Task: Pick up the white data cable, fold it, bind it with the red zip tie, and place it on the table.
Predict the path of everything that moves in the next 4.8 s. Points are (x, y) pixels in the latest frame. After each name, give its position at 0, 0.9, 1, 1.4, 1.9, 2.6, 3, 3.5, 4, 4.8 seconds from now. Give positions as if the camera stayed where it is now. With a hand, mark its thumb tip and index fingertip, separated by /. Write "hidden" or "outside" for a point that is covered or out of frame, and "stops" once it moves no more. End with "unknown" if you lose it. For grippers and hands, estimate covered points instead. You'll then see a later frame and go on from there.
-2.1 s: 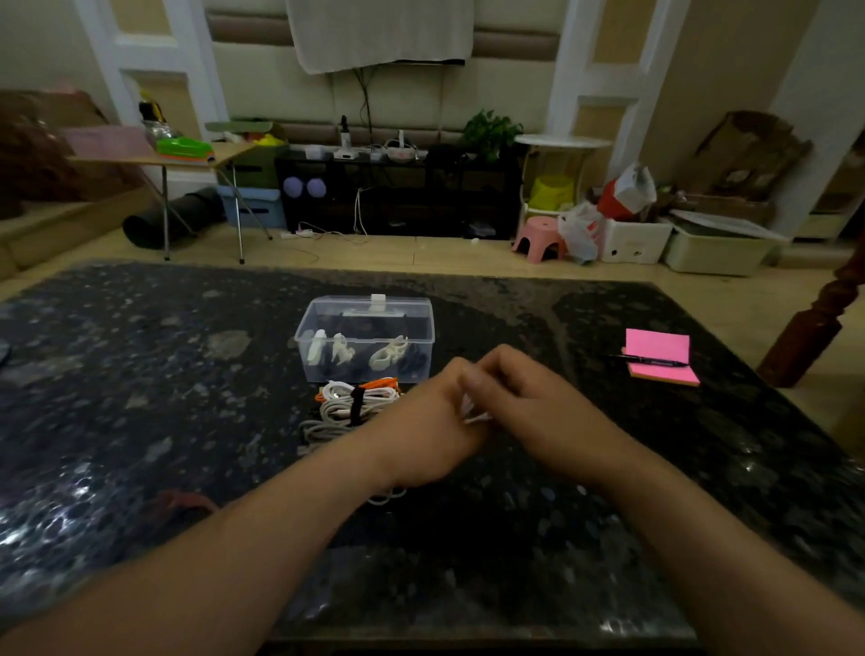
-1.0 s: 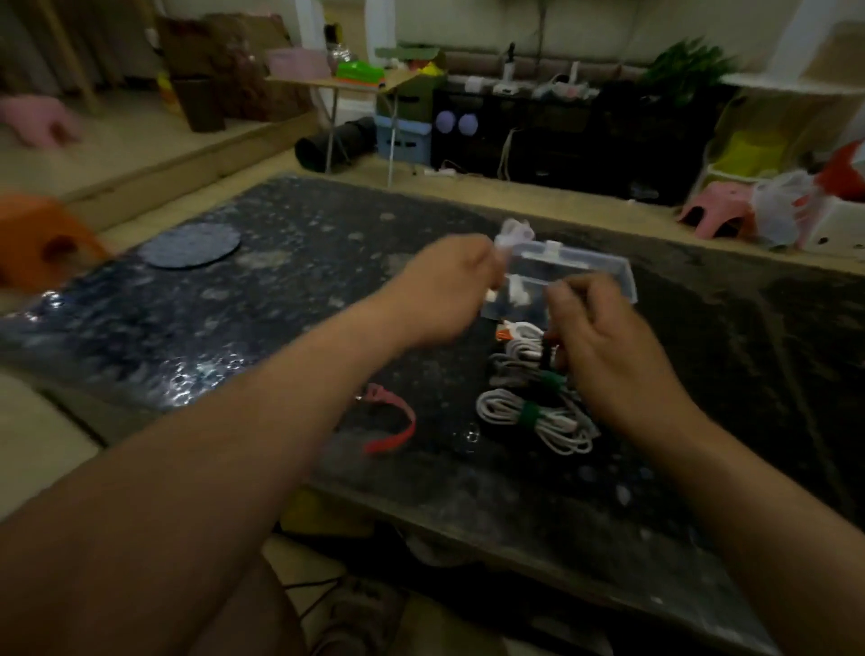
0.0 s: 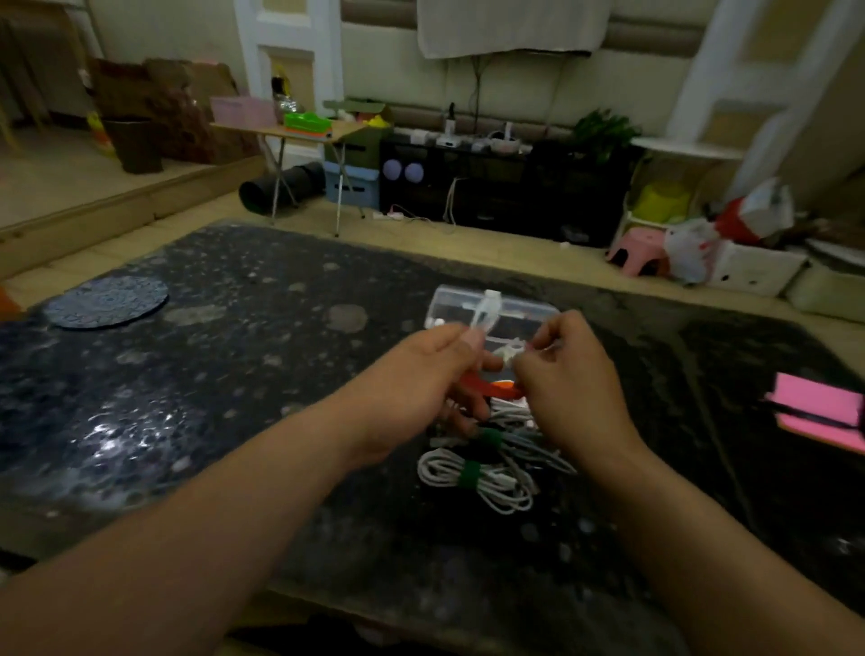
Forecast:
folded white data cable: (482, 319) (527, 295) (537, 312) (568, 329) (574, 333) (587, 336) (580, 327) (592, 334) (601, 346) (563, 386)
red cable tie: (489, 388) (577, 330) (589, 319) (563, 348) (569, 341) (569, 338) (569, 337) hidden hidden (561, 388)
left hand: (473, 331)/(493, 361) (528, 307)/(528, 341) (540, 320)/(538, 352) (541, 335)/(539, 362) (552, 329)/(585, 332) (563, 368)/(565, 357) (542, 333)/(548, 361) (559, 341)/(573, 377) (589, 383)/(583, 363) (565, 400)/(550, 407)
right hand: (519, 355)/(528, 348) (582, 353)/(569, 363) (591, 344)/(574, 349) (566, 344)/(557, 373) (574, 347)/(561, 326) (574, 340)/(565, 368) (571, 344)/(560, 350) (587, 327)/(565, 346) (577, 324)/(537, 337) (575, 337)/(549, 373)

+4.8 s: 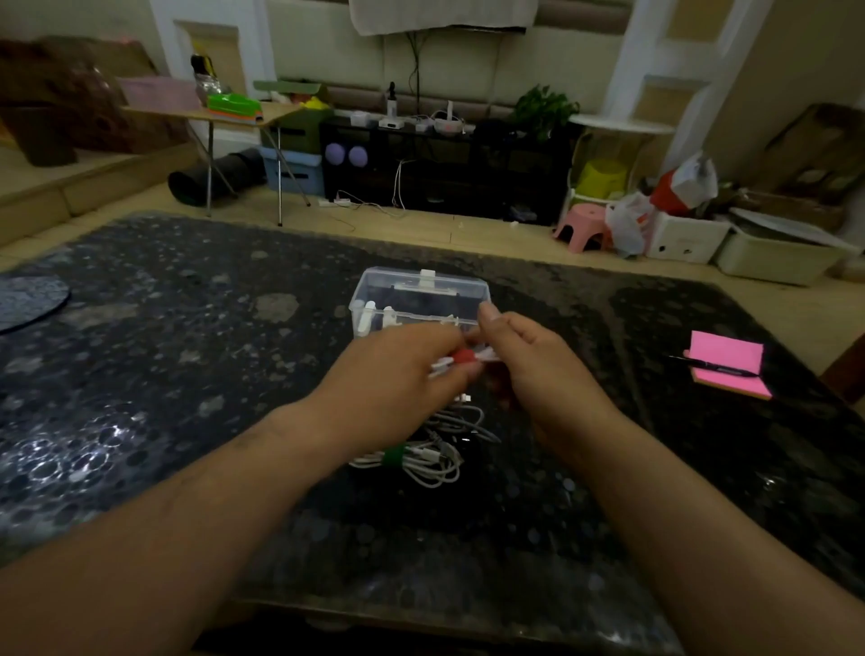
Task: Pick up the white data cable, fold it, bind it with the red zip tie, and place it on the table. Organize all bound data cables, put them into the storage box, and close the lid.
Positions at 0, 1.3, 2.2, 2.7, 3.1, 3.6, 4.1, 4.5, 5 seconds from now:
folded white data cable: (473, 356) (432, 360) (405, 395) (398, 405) (393, 413) (402, 409) (401, 412) (404, 410) (408, 441)
red cable tie: (464, 356) (420, 360) (408, 396) (403, 406) (399, 413) (409, 409) (408, 412) (412, 411) (415, 442)
bunch of bound data cables: (430, 444) (430, 444) (384, 427) (389, 435) (387, 432) (398, 427) (399, 421) (399, 421) (400, 448)
left hand: (474, 369)/(462, 377) (424, 371)/(423, 366) (384, 489)/(401, 373) (403, 475)/(410, 388) (400, 486)/(411, 349) (396, 472)/(410, 365) (396, 461)/(405, 392) (398, 457)/(402, 399) (402, 469)/(408, 411)
right hand: (482, 305)/(461, 344) (434, 361)/(436, 360) (398, 475)/(409, 373) (406, 387)/(399, 354) (401, 394)/(402, 400) (407, 388)/(417, 385) (409, 478)/(395, 389) (414, 468)/(402, 401) (406, 482)/(410, 386)

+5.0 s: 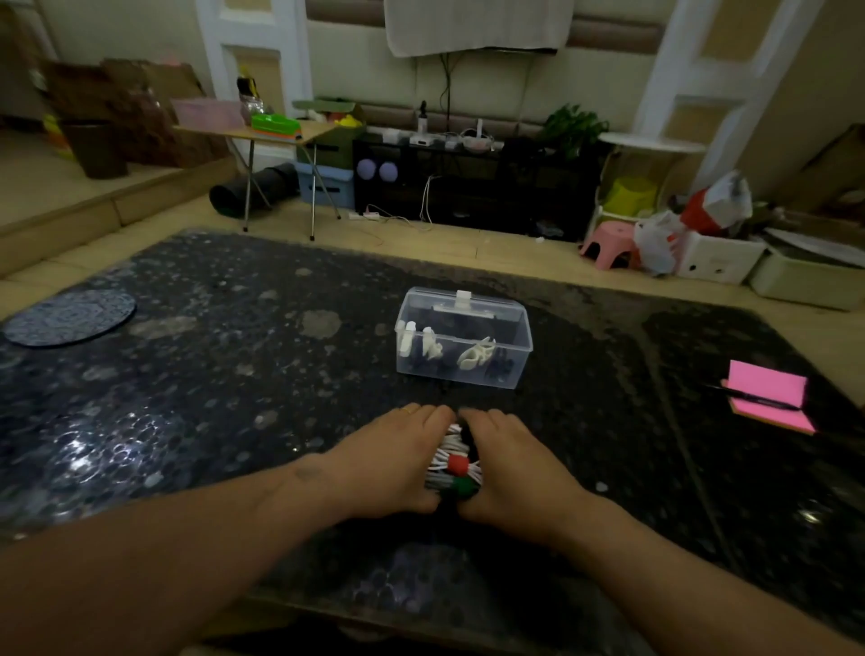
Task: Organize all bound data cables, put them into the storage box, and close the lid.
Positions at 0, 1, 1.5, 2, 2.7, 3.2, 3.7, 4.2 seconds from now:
folded white data cable: (451, 463) (453, 432) (468, 275) (457, 319) (466, 326) stops
red cable tie: (458, 464) (460, 433) (475, 277) (462, 319) stops
bunch of bound data cables: (453, 472) (454, 428) (473, 263) (468, 307) (470, 313) (464, 311) (455, 302) (466, 302)
left hand: (446, 490)/(452, 434) (449, 470)/(455, 414) (460, 314)/(471, 266) (462, 325)/(464, 297) (455, 320)/(456, 303) (443, 324)/(455, 309) (463, 356)/(459, 303) (461, 345)/(457, 308)
right hand: (450, 503)/(453, 408) (454, 476)/(452, 412) (478, 318)/(470, 276) (460, 351)/(454, 310) (488, 337)/(500, 332) (503, 345)/(500, 339) (463, 332)/(460, 311) (455, 331)/(452, 314)

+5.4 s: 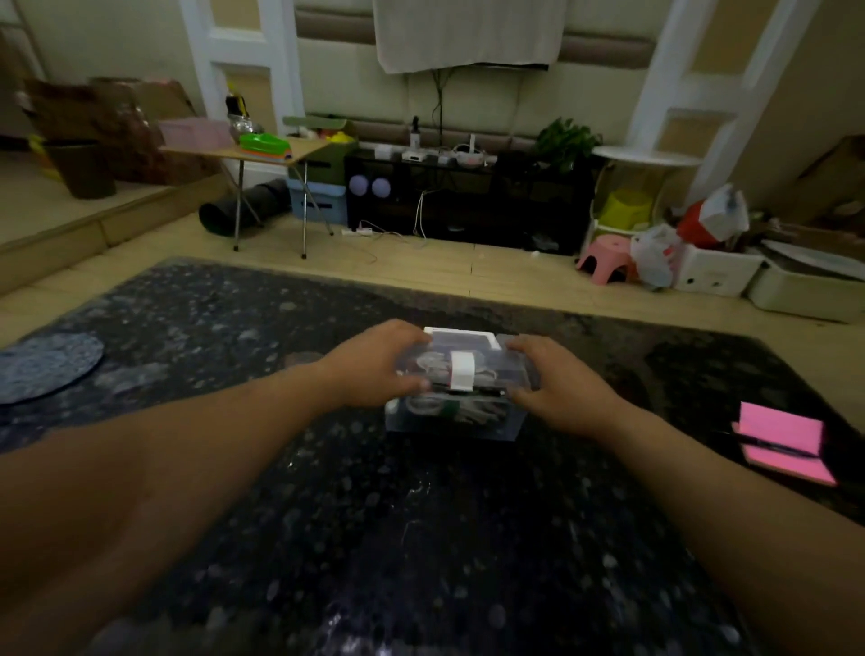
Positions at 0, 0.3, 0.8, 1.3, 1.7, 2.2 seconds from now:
clear plastic storage box with hinged lid: (458, 383) (454, 381) (451, 382) (452, 381) (451, 379) (449, 360)
left hand: (429, 381)/(426, 334) (421, 404)/(431, 341) (423, 366)/(427, 354) (425, 368)/(423, 356) (428, 380)/(425, 348) (411, 372)/(427, 324)
right hand: (500, 392)/(507, 347) (469, 419)/(467, 346) (458, 391)/(450, 362) (461, 404)/(453, 365) (458, 409)/(452, 363) (486, 385)/(484, 330)

